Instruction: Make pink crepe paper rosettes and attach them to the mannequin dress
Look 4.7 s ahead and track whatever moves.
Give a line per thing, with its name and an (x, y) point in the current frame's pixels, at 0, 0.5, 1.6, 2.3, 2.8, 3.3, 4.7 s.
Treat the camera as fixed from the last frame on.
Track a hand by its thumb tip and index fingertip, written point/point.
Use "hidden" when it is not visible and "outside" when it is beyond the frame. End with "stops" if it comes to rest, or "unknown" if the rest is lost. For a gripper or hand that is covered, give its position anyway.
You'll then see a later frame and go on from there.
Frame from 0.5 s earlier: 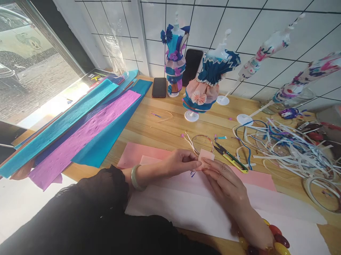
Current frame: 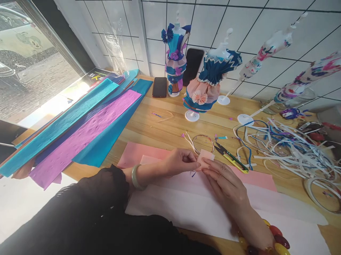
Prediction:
left hand: (202, 166)/(196, 167) (202, 167)/(200, 162) (203, 168)/(200, 169) (204, 173)/(203, 171) (204, 172)/(201, 172) (203, 172)/(201, 172) (203, 169)/(203, 169)

